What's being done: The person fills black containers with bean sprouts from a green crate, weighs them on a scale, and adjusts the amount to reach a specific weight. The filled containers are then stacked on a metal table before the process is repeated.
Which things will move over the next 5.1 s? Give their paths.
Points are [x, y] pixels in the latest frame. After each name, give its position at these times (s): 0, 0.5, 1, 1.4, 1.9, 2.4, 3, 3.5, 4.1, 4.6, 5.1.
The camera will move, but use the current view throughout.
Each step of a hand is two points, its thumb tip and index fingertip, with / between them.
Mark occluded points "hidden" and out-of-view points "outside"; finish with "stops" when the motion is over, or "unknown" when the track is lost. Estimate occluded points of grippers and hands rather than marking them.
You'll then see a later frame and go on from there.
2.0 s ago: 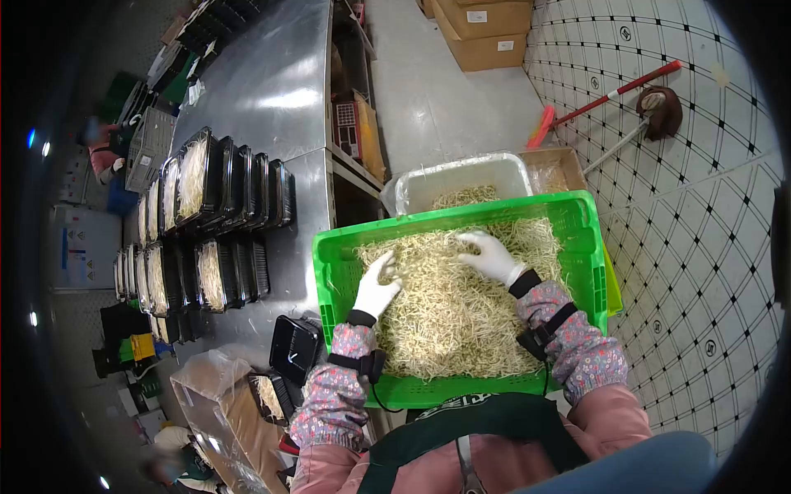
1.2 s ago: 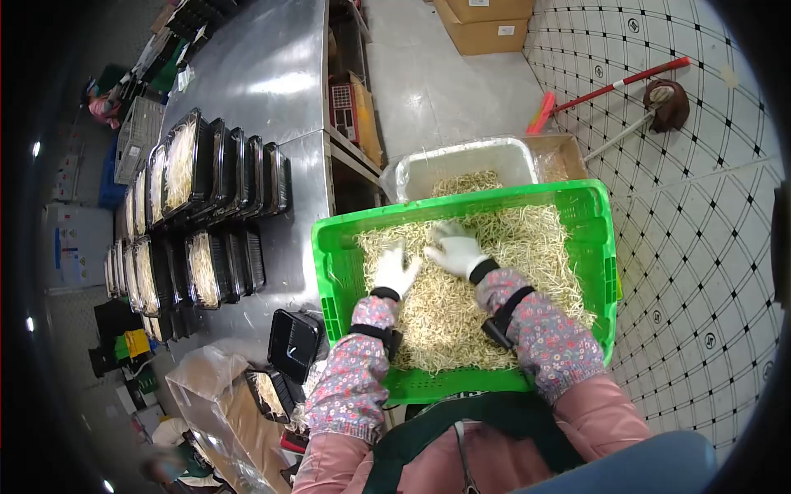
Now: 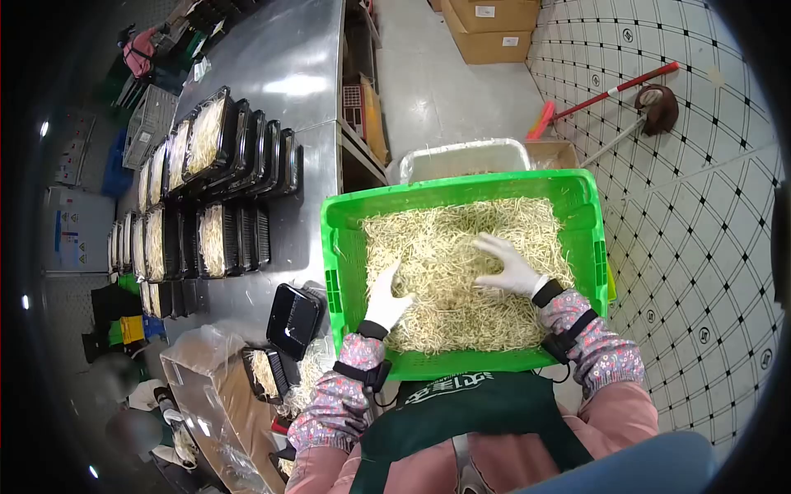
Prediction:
black plastic container: [294, 320] [294, 320] [294, 320] [297, 318] [385, 292] [349, 299] [339, 314] [409, 291] [423, 293] [295, 321] [289, 324]
left hand: [413, 296]/[397, 261] [387, 322]/[384, 298] [294, 364]/[277, 360] [289, 346]/[285, 344] [348, 323]/[337, 295] [324, 339]/[314, 315] [319, 353]/[308, 330] [373, 320]/[364, 296] [390, 327]/[381, 300] [302, 360]/[286, 344] [287, 346]/[266, 352]
right hand: [479, 282]/[475, 241] [462, 319]/[460, 263] [417, 294]/[412, 270] [455, 262]/[456, 247] [381, 321]/[367, 274] [488, 307]/[475, 273] [446, 272]/[451, 223] [468, 256]/[467, 241] [468, 253]/[464, 228] [412, 261]/[406, 242] [389, 281]/[382, 266]

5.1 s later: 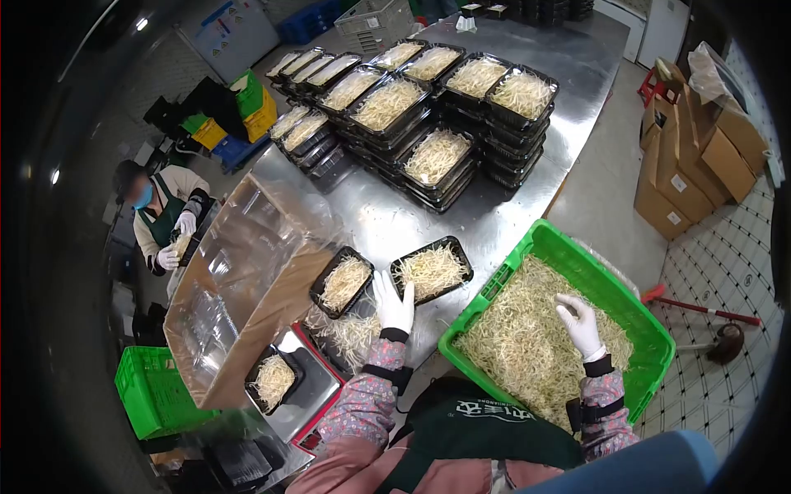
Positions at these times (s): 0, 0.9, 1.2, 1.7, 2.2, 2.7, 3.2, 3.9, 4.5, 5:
black plastic container: [431, 270] [435, 271] [438, 270] [334, 282] stops
black plastic container: hidden hidden hidden hidden hidden [239, 462] [169, 424] [436, 272] stops
left hand: [412, 285]/[382, 271] [412, 283]/[406, 271] [411, 290]/[403, 275] [321, 312]/[314, 300] [236, 406]/[214, 410] [242, 479]/[235, 480] [196, 434]/[191, 435] [509, 316]/[516, 284] [501, 377]/[526, 360] [499, 377]/[539, 333]
right hand: [558, 310]/[558, 297] [561, 326]/[560, 317] [554, 334]/[554, 324] [560, 339]/[559, 330] [532, 326]/[533, 311] [533, 333]/[532, 319] [528, 334]/[529, 323] [617, 370]/[627, 360] [528, 360]/[534, 336] [531, 382]/[553, 338]

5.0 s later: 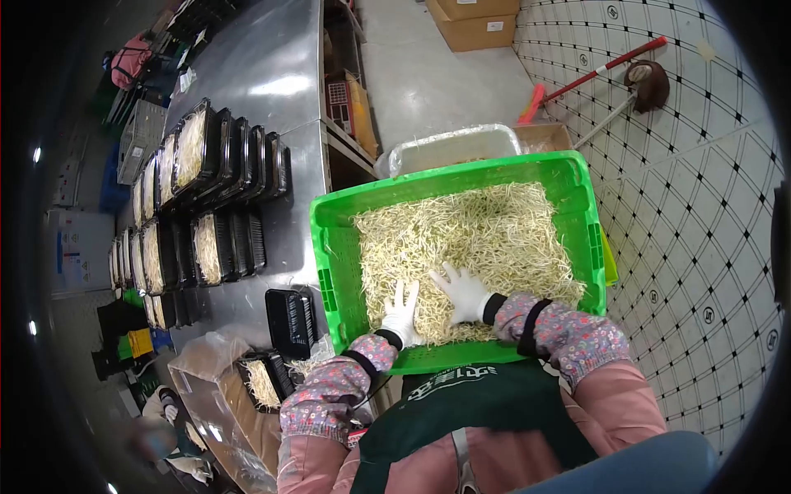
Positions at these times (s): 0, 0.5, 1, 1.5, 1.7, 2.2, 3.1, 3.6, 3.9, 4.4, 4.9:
handful of bean sprouts: [431, 309] [430, 283] [658, 250] [626, 255] [626, 255] hidden hidden hidden hidden hidden hidden
handful of bean sprouts: hidden hidden hidden hidden hidden hidden hidden hidden hidden [449, 315] [618, 220]
left hand: [423, 341]/[416, 280] [425, 311]/[406, 271] [659, 288]/[654, 217] [640, 267]/[653, 231] [621, 241]/[625, 209] [389, 285]/[365, 260] [413, 284]/[392, 258] [421, 307]/[388, 284] [429, 307]/[401, 298] [440, 292]/[430, 292] [618, 231]/[594, 199]
right hand: [453, 323]/[433, 271] [441, 298]/[442, 261] [659, 276]/[676, 229] [629, 259]/[637, 239] [636, 241]/[641, 225] [502, 251]/[490, 211] [427, 254]/[428, 233] [449, 281]/[452, 259] [444, 303]/[447, 283] [445, 289]/[448, 281] [631, 232]/[635, 204]

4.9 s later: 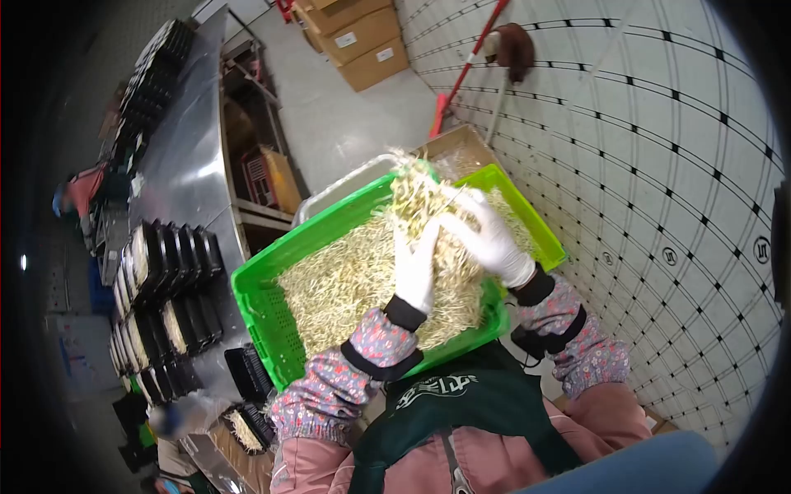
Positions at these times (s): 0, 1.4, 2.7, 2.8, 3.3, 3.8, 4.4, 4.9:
handful of bean sprouts: hidden hidden [536, 184] [550, 203] hidden hidden hidden hidden
left hand: [434, 227]/[412, 204] [339, 367]/[329, 345] [339, 362]/[326, 340] [358, 358]/[343, 328] [392, 360]/[386, 306] [378, 331]/[383, 299] [410, 342]/[409, 291] [407, 320]/[403, 284]
right hand: [445, 224]/[445, 192] [375, 352]/[354, 336] [534, 198]/[531, 172] [557, 219]/[549, 193] [431, 329]/[395, 305] [425, 324]/[389, 294] [448, 307]/[414, 284] [440, 299]/[419, 272]

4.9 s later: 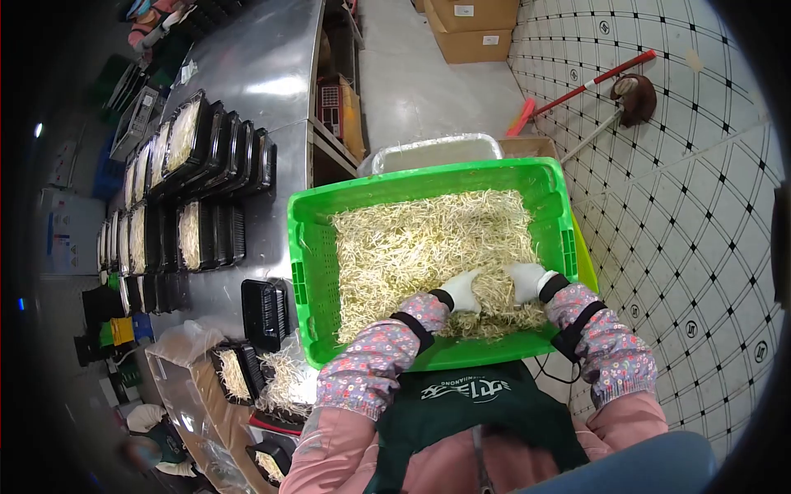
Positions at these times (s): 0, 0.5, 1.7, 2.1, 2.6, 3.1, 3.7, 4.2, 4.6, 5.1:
left hand: [475, 307]/[481, 269] [368, 253]/[344, 233] [351, 306]/[347, 281] [311, 340]/[306, 327] [295, 377]/[287, 368] [305, 398]/[299, 390] [302, 402]/[295, 395] [312, 406]/[306, 398] [318, 409]/[312, 401] [322, 415]/[316, 408]
right hand: [515, 297]/[501, 263] [467, 218]/[472, 183] [427, 259]/[440, 210] [400, 289]/[395, 245] [420, 293]/[408, 239] [393, 278]/[393, 236] [392, 274]/[388, 251] [397, 254]/[394, 235] [403, 260]/[403, 231] [405, 256]/[415, 210]

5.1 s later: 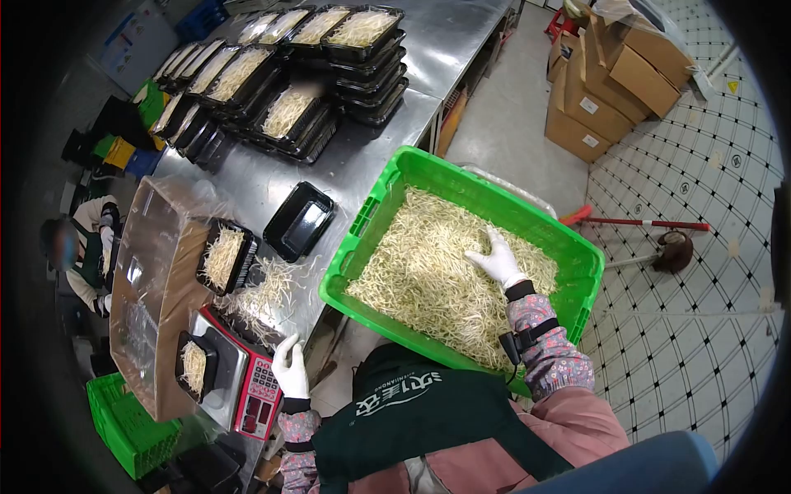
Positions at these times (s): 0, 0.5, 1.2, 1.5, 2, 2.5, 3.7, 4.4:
handful of bean sprouts: hidden [435, 254] [453, 235] [195, 333] [180, 386] hidden hidden hidden
left hand: [297, 347]/[296, 337] [301, 364]/[300, 354] [229, 411]/[218, 404] [183, 411]/[175, 402] [187, 391]/[173, 383] [175, 397]/[166, 389] [198, 365]/[180, 355] [195, 360]/[187, 353]
right hand: [464, 255]/[489, 226] [426, 269]/[437, 246] [457, 242]/[456, 225] [207, 343]/[188, 327] [191, 395]/[170, 379] [177, 363]/[158, 337] [183, 341]/[185, 335] [181, 373]/[179, 347]

